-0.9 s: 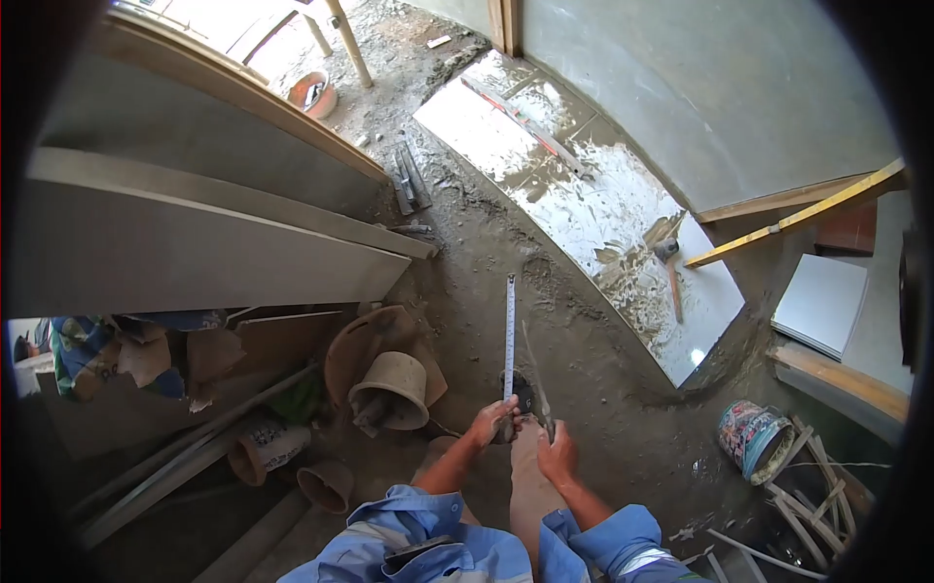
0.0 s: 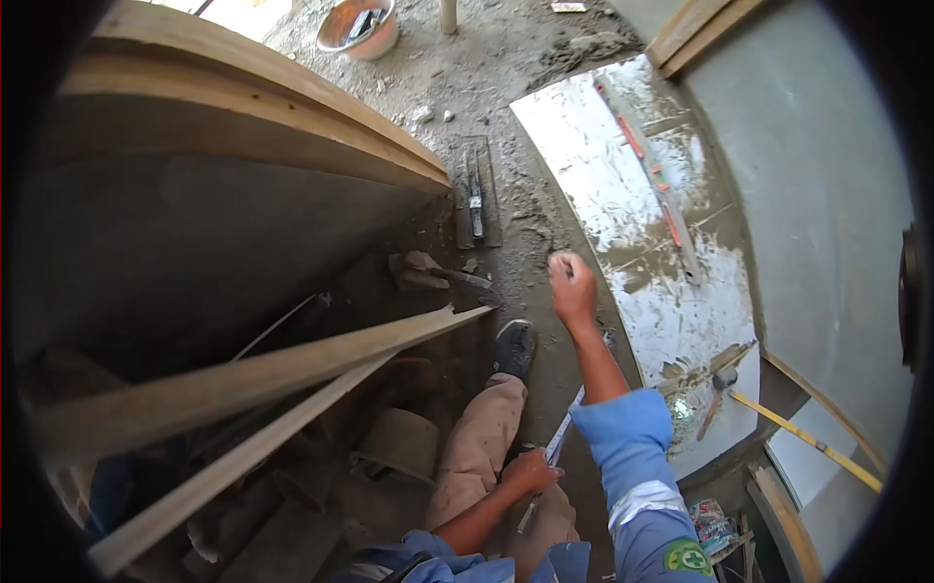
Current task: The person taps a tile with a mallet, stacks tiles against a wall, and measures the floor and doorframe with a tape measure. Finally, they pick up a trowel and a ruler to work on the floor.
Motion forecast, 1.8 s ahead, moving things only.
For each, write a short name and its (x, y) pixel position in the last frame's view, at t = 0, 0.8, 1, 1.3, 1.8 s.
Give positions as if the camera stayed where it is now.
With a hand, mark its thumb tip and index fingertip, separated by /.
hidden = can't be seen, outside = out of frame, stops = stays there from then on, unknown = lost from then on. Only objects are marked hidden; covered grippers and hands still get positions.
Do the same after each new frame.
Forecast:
tape measure with extended blade: (560, 433) (552, 427) (539, 437) (508, 460) (606, 562)
rectangular metal trowel: (474, 194) (543, 219) (661, 363) (642, 572) outside
pointed mortar trowel: (534, 488) (530, 472) (511, 455) (525, 482) (561, 576)
left hand: (559, 475)/(541, 467) (551, 465)/(535, 449) (519, 470)/(514, 453) (534, 488)/(532, 483) (589, 567)/(581, 565)
right hand: (550, 263)/(552, 263) (545, 267)/(561, 258) (658, 459)/(663, 434) outside outside

